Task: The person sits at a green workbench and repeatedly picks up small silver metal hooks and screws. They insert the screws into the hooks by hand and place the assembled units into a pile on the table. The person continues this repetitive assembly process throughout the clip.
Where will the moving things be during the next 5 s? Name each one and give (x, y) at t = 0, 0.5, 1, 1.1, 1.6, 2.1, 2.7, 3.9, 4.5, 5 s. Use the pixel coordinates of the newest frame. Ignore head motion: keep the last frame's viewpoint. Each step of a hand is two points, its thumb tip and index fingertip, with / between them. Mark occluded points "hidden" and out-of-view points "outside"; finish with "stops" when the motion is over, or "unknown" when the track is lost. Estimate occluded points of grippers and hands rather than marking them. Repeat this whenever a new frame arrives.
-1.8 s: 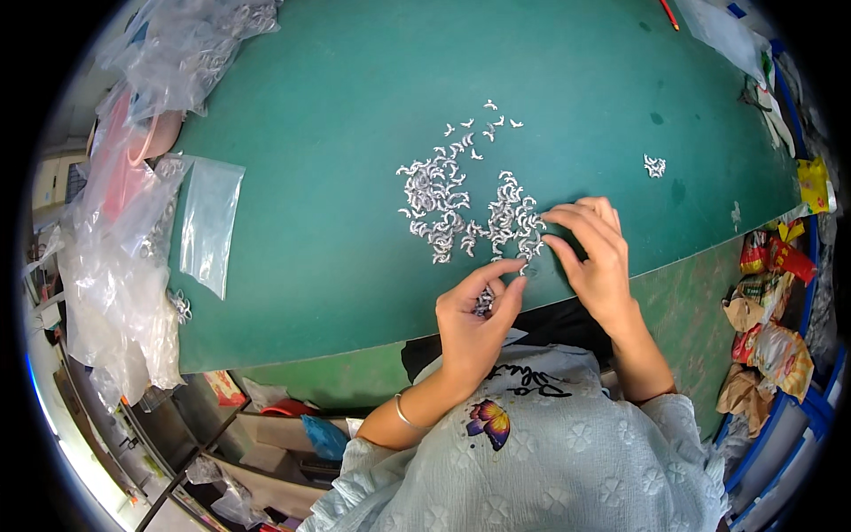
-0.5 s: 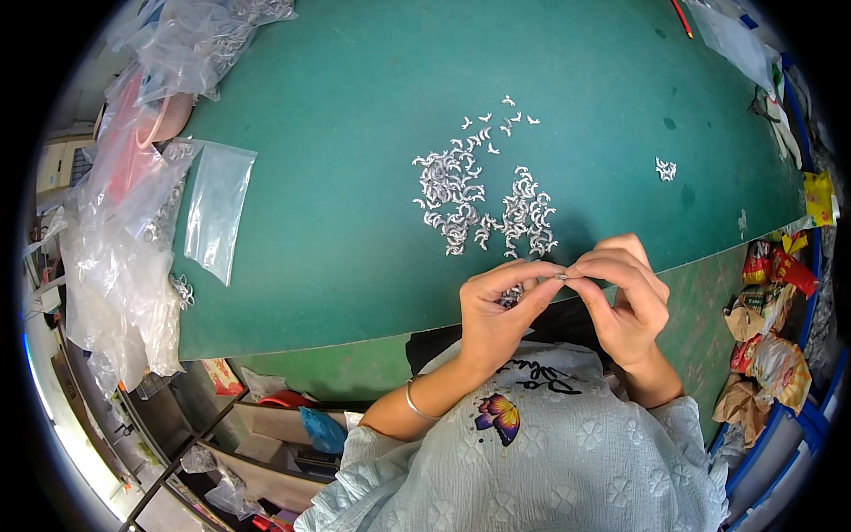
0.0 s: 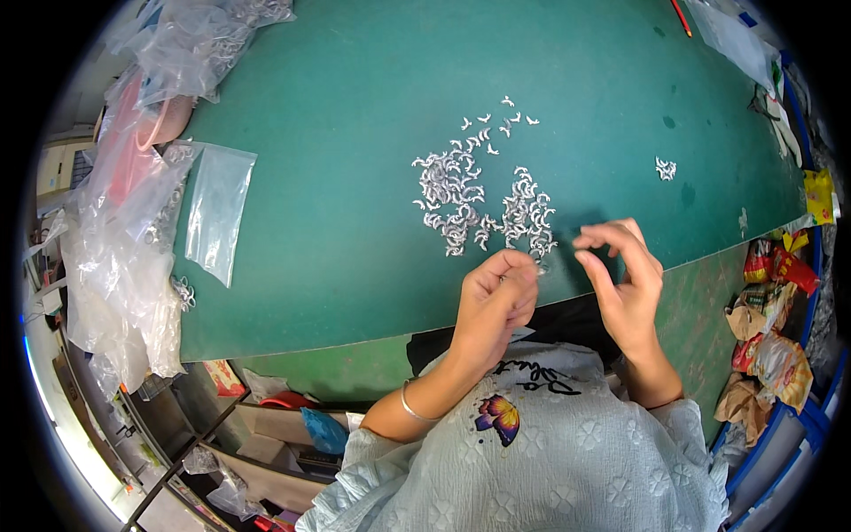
handful of small silver hooks: (503, 290) (496, 284) (506, 305) (508, 306) (497, 297) (522, 304) hidden (495, 288) (495, 306) (498, 297)
cluster of small silver hooks: (527, 215) (527, 215) (527, 215) (527, 215) (527, 215) (527, 215) (521, 212) (538, 232) stops
small silver hook: (551, 246) (552, 249) (558, 283) (559, 286) (667, 168) hidden hidden hidden hidden hidden
small silver hook: hidden hidden hidden hidden hidden hidden hidden (549, 275) (555, 279) (661, 160)
left hand: (529, 274)/(534, 276) (524, 277)/(531, 273) (549, 290)/(552, 277) (546, 293)/(551, 279) (533, 280)/(537, 265) (542, 290)/(541, 278) (539, 275)/(548, 269) (541, 284)/(542, 275) (542, 289)/(542, 278) (535, 281)/(538, 268)
right hand: (581, 257)/(587, 238) (563, 253)/(566, 237) (573, 285)/(577, 273) (575, 288)/(577, 276) (674, 176)/(683, 163) (551, 226)/(552, 205) (520, 200)/(509, 166) (556, 273)/(562, 255) (564, 282)/(572, 262) (664, 167)/(671, 154)

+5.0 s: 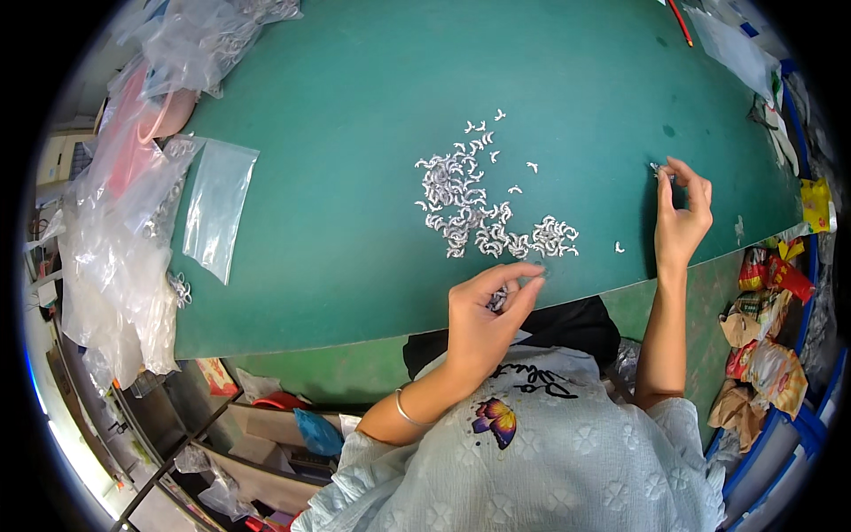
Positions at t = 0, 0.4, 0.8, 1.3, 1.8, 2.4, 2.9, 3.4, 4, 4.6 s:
handful of small silver hooks: (497, 299) (505, 296) (513, 293) (522, 289) (516, 297) (520, 311) (516, 300) (519, 290) stops
small silver hook: hidden (570, 234) (568, 232) (572, 251) (571, 273) hidden hidden hidden hidden hidden
small silver hook: hidden hidden hidden hidden (571, 248) (569, 247) (566, 278) (553, 280) hidden hidden
left hand: (535, 284)/(538, 271) (553, 275)/(559, 258) (528, 263)/(532, 246) (555, 274)/(554, 254) (560, 281)/(559, 267) (537, 279)/(541, 286) (556, 288)/(561, 271) (552, 292)/(552, 283) (549, 279)/(552, 274) (551, 285)/(553, 278)
right hand: (662, 175)/(669, 162) (578, 245)/(579, 227) (578, 238)/(579, 221) (581, 253)/(588, 236) (578, 277)/(587, 254) (580, 249)/(583, 239) (577, 278)/(585, 254) (585, 263)/(595, 240) (572, 276)/(579, 255) (571, 277)/(580, 256)

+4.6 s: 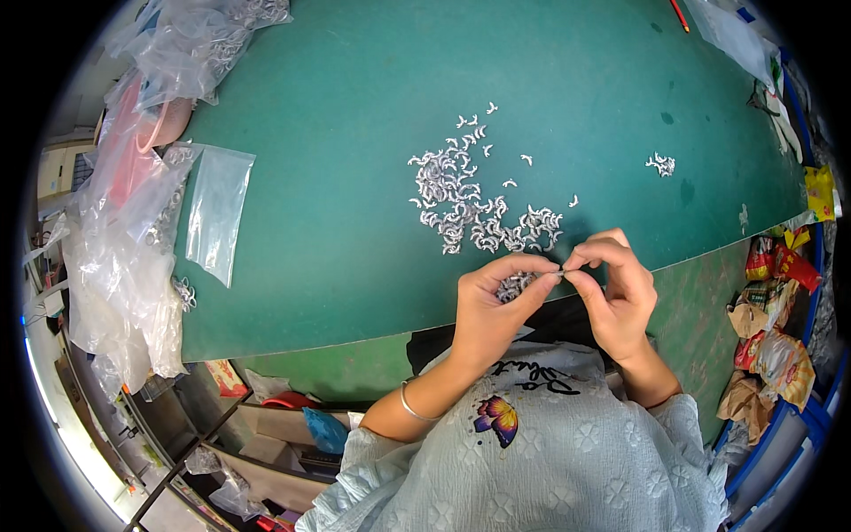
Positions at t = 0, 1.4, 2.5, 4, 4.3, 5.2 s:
handful of small silver hooks: (513, 286) (506, 294) (518, 302) (508, 281) stops
small silver hook: hidden hidden (555, 217) (557, 267) (663, 168) hidden
left hand: (549, 280)/(551, 272) (550, 282)/(551, 264) (528, 265)/(545, 281) (547, 276)/(551, 261) (533, 268)/(539, 258) (536, 268)/(543, 261)
right hand: (570, 271)/(578, 249) (560, 274)/(565, 243) (566, 224)/(568, 210) (569, 267)/(579, 249) (667, 174)/(674, 161) (578, 214)/(583, 196)

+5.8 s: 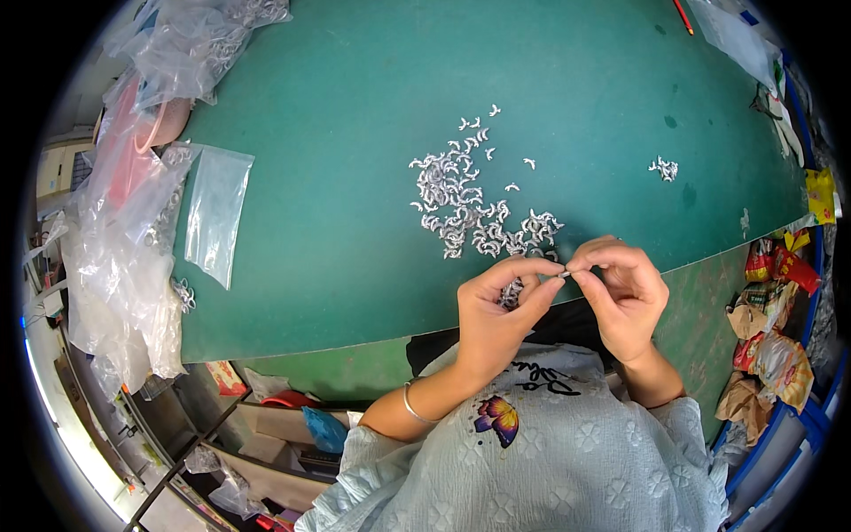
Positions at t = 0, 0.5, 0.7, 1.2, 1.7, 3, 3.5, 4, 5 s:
small silver hook: hidden (556, 223) (556, 222) (559, 268) (564, 276) hidden hidden hidden hidden
small silver hook: hidden hidden hidden hidden hidden (562, 242) (565, 278) (563, 274) hidden
left hand: (557, 285)/(558, 271) (529, 268)/(530, 281) (526, 271)/(531, 280) (552, 273)/(553, 265) (553, 282)/(558, 270) (524, 263)/(545, 263) (555, 282)/(560, 267) (549, 278)/(553, 268) (534, 271)/(542, 268)
right hand: (576, 274)/(586, 256) (574, 230)/(575, 213) (567, 231)/(567, 214) (568, 273)/(572, 253) (572, 280)/(583, 261) (562, 249)/(567, 231) (568, 281)/(563, 253) (566, 283)/(569, 254) (575, 243)/(579, 219)

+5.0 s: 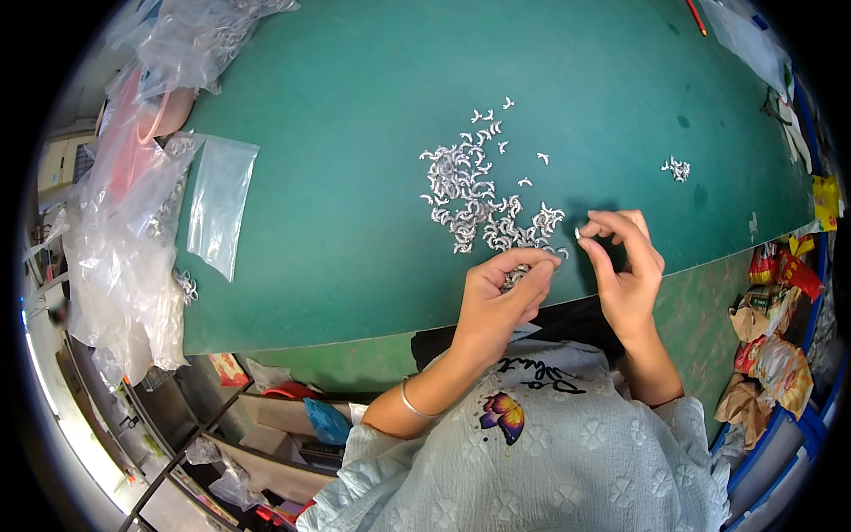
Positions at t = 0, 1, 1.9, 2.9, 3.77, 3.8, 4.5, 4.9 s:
handful of small silver hooks: (513, 277) (529, 296) (528, 295) (528, 298) (530, 301) (527, 299) (519, 300) (493, 275)
small silver hook: (578, 233) (582, 284) (584, 289) (584, 290) (651, 218) (662, 198) hidden hidden
small silver hook: (544, 157) (544, 157) (544, 157) (544, 157) (544, 157) (544, 157) (544, 159) (541, 239)
left hand: (545, 268)/(553, 265) (571, 291)/(577, 275) (567, 292)/(570, 284) (569, 295)/(574, 285) (566, 295)/(573, 278) (561, 293)/(568, 275) (553, 281)/(567, 289) (538, 264)/(535, 240)
right hand: (587, 241)/(592, 217) (593, 283)/(590, 251) (595, 288)/(611, 270) (593, 297)/(621, 278) (666, 220)/(682, 210) (675, 202)/(689, 193) (552, 168)/(547, 151) (561, 240)/(561, 218)

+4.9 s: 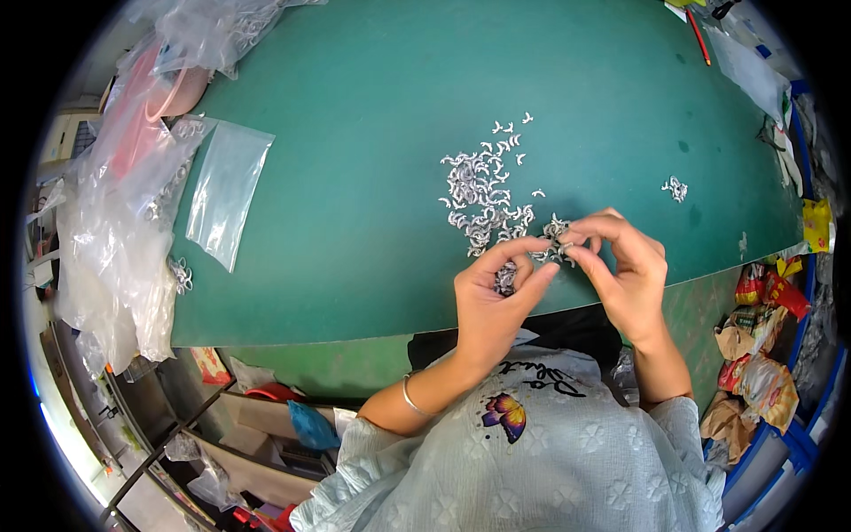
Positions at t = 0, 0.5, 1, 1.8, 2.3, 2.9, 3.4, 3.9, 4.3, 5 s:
handful of small silver hooks: (505, 278) (517, 287) (509, 285) (504, 284) (505, 282) (514, 283) (536, 311) (528, 300) (521, 291) (520, 297)
small silver hook: (558, 243) (576, 267) hidden hidden hidden hidden hidden hidden hidden hidden
small silver hook: hidden hidden hidden (554, 255) (561, 266) (566, 276) hidden hidden hidden hidden
small silver hook: hidden hidden hidden hidden hidden hidden (566, 226) (570, 230) (572, 259) (577, 287)
left hand: (548, 270)/(547, 247) (560, 279)/(561, 265) (549, 275)/(551, 264) (546, 266)/(546, 244) (549, 273)/(549, 262) (555, 280)/(554, 269) (549, 276)/(554, 293) (534, 263)/(558, 267) (563, 284)/(562, 260) (565, 293)/(567, 280)
right hand: (571, 248)/(574, 227) (583, 265)/(591, 248) (657, 201)/(666, 184) (563, 253)/(559, 223) (570, 273)/(575, 244) (572, 281)/(581, 250) (576, 236)/(580, 211) (581, 237)/(584, 224) (579, 261)/(582, 239) (580, 293)/(596, 277)

